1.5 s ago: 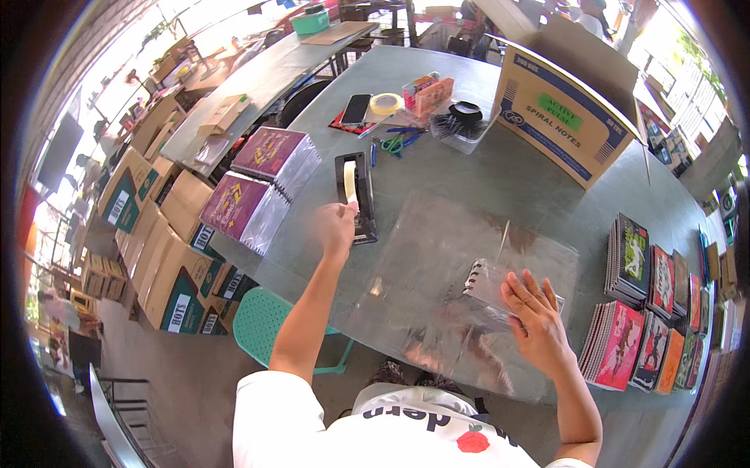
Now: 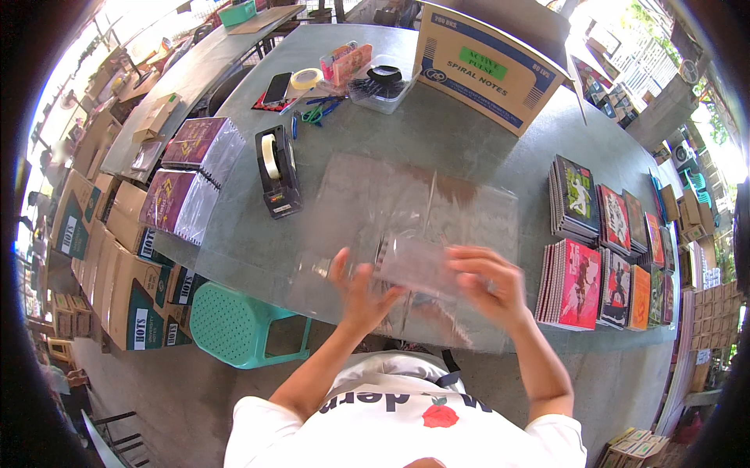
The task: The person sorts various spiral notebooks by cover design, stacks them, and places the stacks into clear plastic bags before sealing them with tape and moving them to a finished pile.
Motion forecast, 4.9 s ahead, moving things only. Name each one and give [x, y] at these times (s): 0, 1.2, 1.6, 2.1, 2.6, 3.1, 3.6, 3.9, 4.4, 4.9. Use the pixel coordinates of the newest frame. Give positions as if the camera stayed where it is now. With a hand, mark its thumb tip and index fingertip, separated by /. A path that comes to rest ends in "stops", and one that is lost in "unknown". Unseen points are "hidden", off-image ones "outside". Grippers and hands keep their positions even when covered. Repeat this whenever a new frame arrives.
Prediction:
plastic-wrapped bundle of notebooks with purple cover: [422, 267] [189, 136] [205, 143] stops
stack of assorted spiral notebooks: [579, 283] [579, 283] [579, 283] [579, 283] [594, 271] [613, 268] [642, 298] [637, 300] [666, 296] [652, 306]
left hand: [408, 290]/[376, 261] [179, 145]/[186, 150] [173, 143]/[153, 143] [552, 278]/[535, 255] [607, 232]/[609, 215] [561, 188]/[559, 179] [591, 286]/[585, 253] [635, 263]/[628, 253] [629, 331]/[635, 318] [643, 274]/[647, 257]
right hand: [464, 272]/[454, 262] [195, 430]/[120, 411] [340, 444]/[339, 434] [586, 315]/[593, 301] [600, 282]/[603, 265] [618, 280]/[615, 272] [646, 309]/[643, 299] [646, 306]/[639, 300] [669, 307]/[666, 297] [658, 315]/[652, 307]

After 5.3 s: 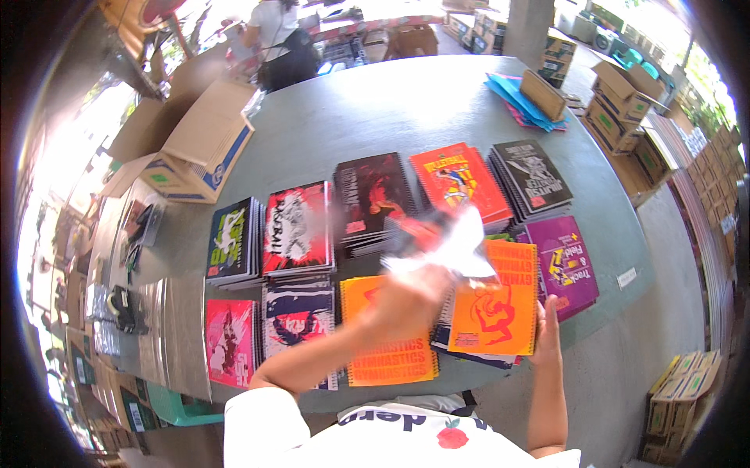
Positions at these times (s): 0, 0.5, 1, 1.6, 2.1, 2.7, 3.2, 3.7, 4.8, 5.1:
stack of assorted spiral notebooks: [490, 300] [497, 312] [495, 308] [514, 342] [502, 349] [490, 353] [489, 360] [483, 356] [490, 347] [486, 366]
left hand: [427, 272]/[426, 258] [270, 241]/[246, 232] [457, 221]/[479, 209] [456, 312]/[471, 282] [460, 259]/[443, 234] [551, 351]/[571, 354] [521, 191]/[521, 190] [564, 267]/[589, 260] [503, 277]/[476, 275] [436, 333]/[448, 314]
right hand: [527, 311]/[517, 294] [523, 329]/[527, 301] [521, 333]/[526, 303] [542, 359]/[534, 339] [523, 369]/[530, 340] [556, 363]/[524, 344] [527, 382]/[522, 353] [509, 382]/[516, 362] [540, 371]/[514, 349] [520, 390]/[515, 372]

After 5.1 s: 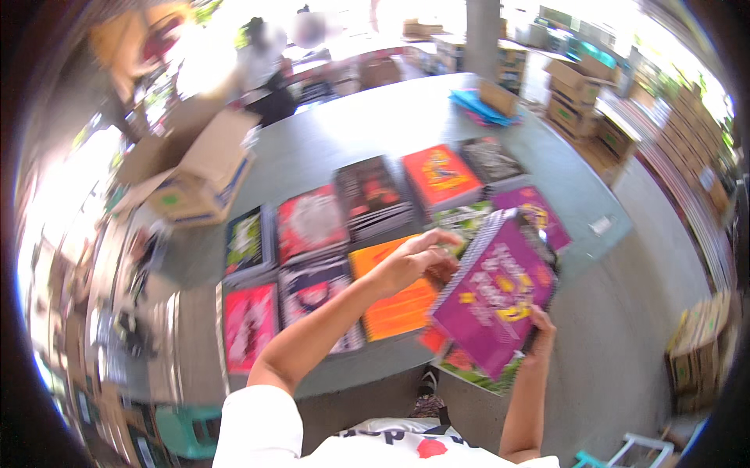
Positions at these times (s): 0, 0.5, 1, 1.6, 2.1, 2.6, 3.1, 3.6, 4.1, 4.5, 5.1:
stack of assorted spiral notebooks: [492, 298] [208, 401] [155, 352] [148, 352] [177, 356] [145, 366] [144, 363] [160, 369] [163, 363] [190, 369] [173, 343]
left hand: [442, 255]/[449, 245] [193, 417]/[167, 396] [162, 368]/[149, 351] [165, 371]/[151, 344] [196, 381]/[191, 366] [130, 352]/[142, 331] [155, 336]/[157, 319] [172, 371]/[173, 355] [176, 379]/[166, 359] [190, 380]/[188, 365] [172, 375]/[185, 367]
right hand: [528, 311]/[519, 302] [232, 369]/[229, 364] [161, 365]/[167, 333] [149, 365]/[162, 334] [172, 377]/[180, 340] [165, 381]/[169, 355] [163, 386]/[165, 355] [159, 386]/[169, 337] [171, 378]/[175, 348] [204, 379]/[204, 361] [183, 354]/[209, 370]

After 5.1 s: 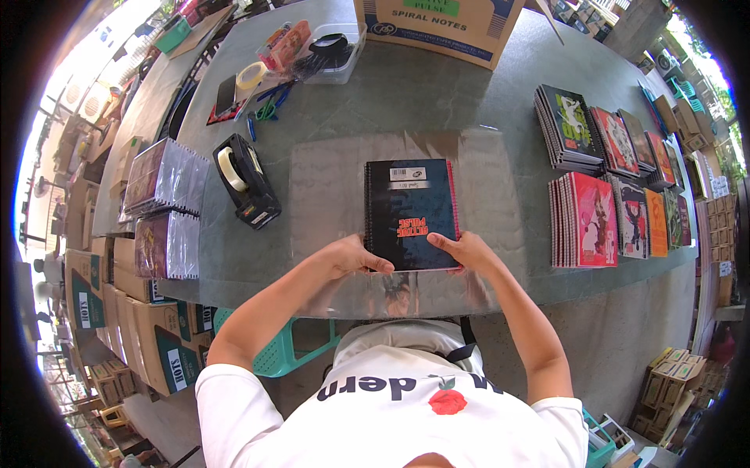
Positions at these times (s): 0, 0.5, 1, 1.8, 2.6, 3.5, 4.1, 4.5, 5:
clear plastic wrapping sheet: [405, 222] [405, 222] [405, 222] [416, 219] [415, 223] [420, 221] [393, 223] [389, 221] [371, 228]
left hand: [389, 274]/[386, 256] [387, 266]/[377, 252] [500, 289]/[489, 283] [492, 295]/[486, 288] [404, 319]/[409, 295] [404, 284]/[404, 255] [415, 184]/[397, 141] [418, 117]/[425, 102] [324, 165]/[322, 155]
right hand: [428, 237]/[448, 261] [429, 237]/[457, 260] [553, 231]/[529, 258] [521, 231]/[506, 235] [499, 221]/[510, 229] [494, 210]/[505, 227] [401, 234]/[409, 237] [381, 268]/[391, 235] [404, 239]/[403, 211]

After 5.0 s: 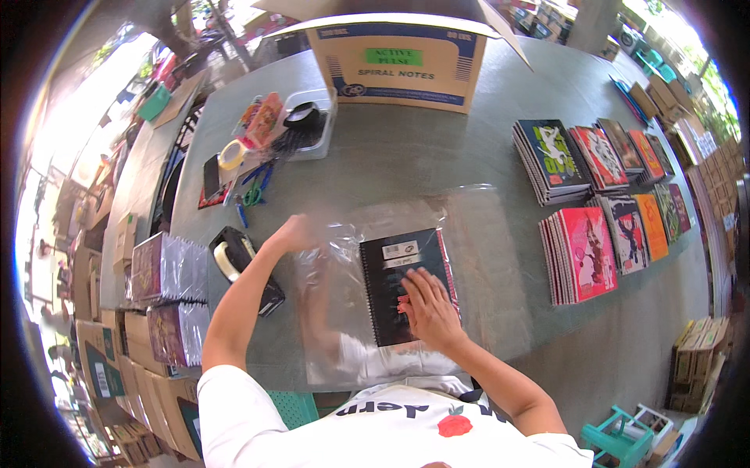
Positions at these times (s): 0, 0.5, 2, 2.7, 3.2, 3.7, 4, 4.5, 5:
stack of assorted spiral notebooks: [408, 285] [408, 285] [408, 285] [408, 285] [408, 285] [408, 285] [408, 285] [412, 282] [433, 296]
clear plastic wrapping sheet: [375, 292] [387, 295] [409, 286] [409, 283] [409, 284] [421, 282] [412, 283] [411, 281] [434, 301]
left hand: [320, 244]/[317, 234] [357, 314]/[357, 316] [386, 204]/[385, 190] [356, 197]/[358, 189] [223, 274]/[226, 283] [275, 316]/[276, 321] [398, 284]/[384, 285] [390, 286]/[355, 271] [396, 342]/[392, 280]
right hand: [407, 310]/[402, 284] [418, 307]/[407, 269] [414, 320]/[408, 310] [418, 319]/[408, 303] [412, 291]/[415, 290] [428, 301]/[425, 245] [423, 303]/[421, 238] [439, 289]/[453, 249] [454, 316]/[453, 270]

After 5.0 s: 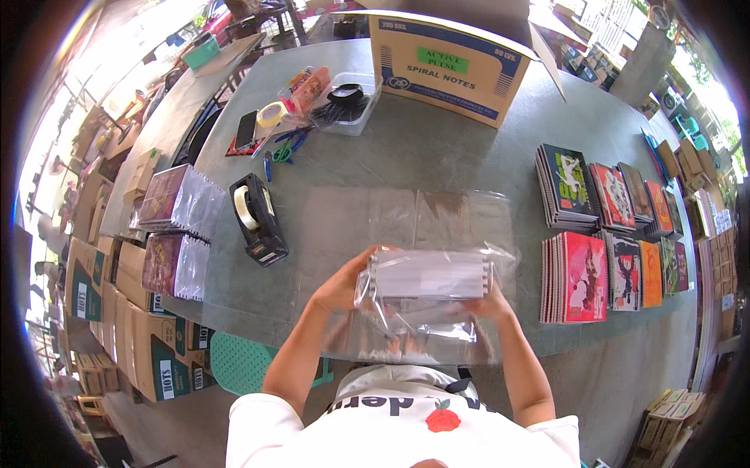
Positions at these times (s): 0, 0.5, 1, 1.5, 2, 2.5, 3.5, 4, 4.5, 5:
left hand: [383, 315]/[393, 254] [346, 326]/[378, 313] [395, 378]/[409, 368] [334, 214]/[340, 194] [377, 354]/[411, 339] [407, 357]/[428, 346] [431, 335]/[475, 296] [386, 286]/[401, 277] [428, 254]/[427, 235] [374, 248]/[380, 237]
right hand: [443, 307]/[451, 262] [419, 260]/[410, 231] [408, 244]/[402, 243] [480, 241]/[484, 222] [411, 246]/[400, 205] [415, 211]/[424, 196] [448, 314]/[500, 287] [449, 315]/[435, 294] [435, 320]/[427, 304] [434, 315]/[424, 305]

